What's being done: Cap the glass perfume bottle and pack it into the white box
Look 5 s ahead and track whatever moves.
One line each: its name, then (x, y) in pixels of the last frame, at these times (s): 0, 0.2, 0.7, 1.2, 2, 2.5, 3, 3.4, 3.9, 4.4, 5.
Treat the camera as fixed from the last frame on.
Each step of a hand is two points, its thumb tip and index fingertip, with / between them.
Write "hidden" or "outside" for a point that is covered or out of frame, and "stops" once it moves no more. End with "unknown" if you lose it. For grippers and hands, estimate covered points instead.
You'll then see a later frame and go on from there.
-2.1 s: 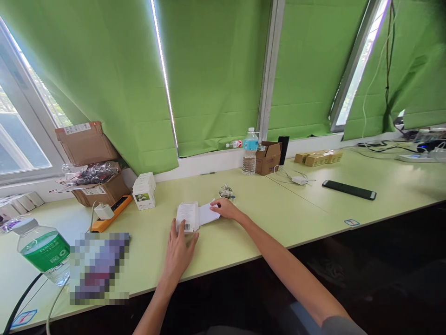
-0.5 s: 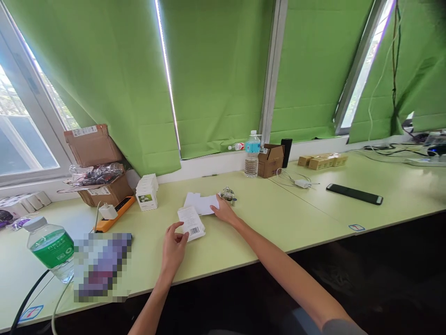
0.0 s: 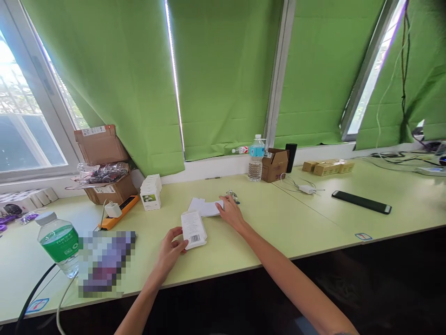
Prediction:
white perfume box with flower print: (194, 229) (194, 229) (197, 237) (201, 241) (201, 240) (199, 239) (200, 240) (200, 239) (199, 238) (199, 240) (191, 238)
left hand: (189, 239)/(184, 230) (189, 239)/(185, 231) (193, 251)/(191, 231) (190, 240)/(189, 231) (192, 236)/(190, 230) (193, 235)/(197, 230) (194, 238)/(195, 233) (192, 236)/(196, 231) (192, 234)/(197, 230) (193, 237)/(196, 228) (189, 233)/(188, 226)
right hand: (219, 204)/(219, 198) (216, 204)/(214, 204) (213, 227)/(216, 238) (210, 230)/(216, 243) (207, 235)/(210, 243) (207, 237)/(202, 236) (208, 239)/(203, 238) (207, 236)/(203, 237) (207, 234)/(202, 239) (206, 233)/(199, 239) (202, 242)/(198, 230)

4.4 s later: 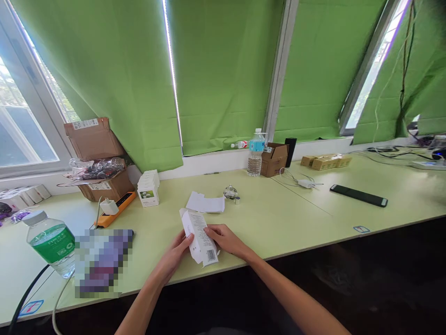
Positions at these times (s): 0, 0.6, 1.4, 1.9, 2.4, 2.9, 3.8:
white perfume box with flower print: (199, 237) (191, 234) (186, 232) (195, 220) (195, 223) stops
left hand: (193, 234)/(196, 225) (189, 230)/(188, 223) (189, 229)/(183, 220) (187, 229)/(183, 218) (189, 229)/(186, 220) (188, 228)/(188, 220) (188, 229)/(183, 216)
right hand: (206, 230)/(199, 235) (202, 239)/(198, 227) (193, 256)/(192, 228) (203, 231)/(198, 221) (204, 229)/(199, 224) (204, 229)/(197, 233) (205, 228)/(202, 217)

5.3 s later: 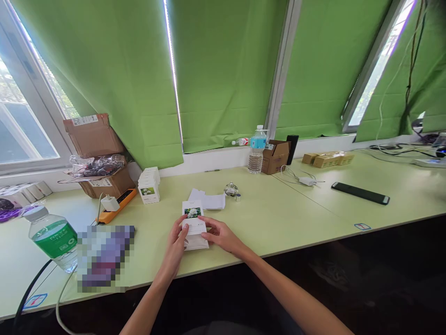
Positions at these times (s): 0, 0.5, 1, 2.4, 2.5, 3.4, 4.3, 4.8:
left hand: (188, 225)/(186, 215) (188, 224)/(186, 215) (188, 225)/(186, 215) (192, 227)/(191, 218) (193, 227)/(191, 218) (195, 235)/(195, 220) stops

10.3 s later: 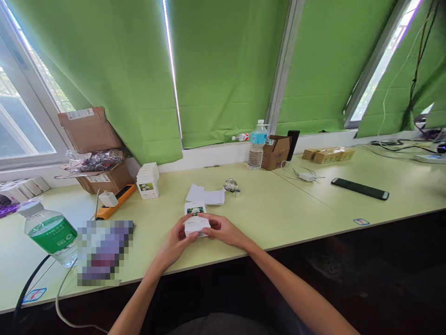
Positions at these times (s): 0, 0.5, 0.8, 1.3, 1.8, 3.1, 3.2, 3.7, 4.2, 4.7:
right hand: (205, 232)/(199, 216) (204, 230)/(199, 215) (205, 228)/(198, 216) (205, 229)/(199, 216) (205, 231)/(199, 216) (205, 233)/(198, 216) (205, 234)/(198, 216) (205, 238)/(198, 216) stops

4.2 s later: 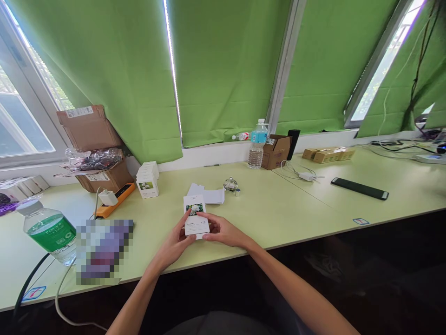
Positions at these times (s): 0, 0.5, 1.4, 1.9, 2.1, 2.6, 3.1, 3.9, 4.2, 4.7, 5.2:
left hand: (197, 235)/(191, 210) (196, 234)/(190, 209) (198, 234)/(190, 209) (197, 234)/(190, 210) (197, 233)/(191, 210) (197, 233)/(192, 211) (196, 232)/(191, 211) (196, 231)/(192, 211) (196, 232)/(192, 211) (194, 228)/(192, 211) (190, 224)/(180, 206)
right hand: (205, 240)/(198, 215) (205, 238)/(198, 215) (204, 238)/(198, 215) (204, 237)/(198, 216) (203, 237)/(198, 216) (203, 236)/(198, 217) (204, 233)/(198, 216) (204, 233)/(197, 217) (204, 233)/(198, 217) (205, 227)/(198, 215) (205, 227)/(200, 208)

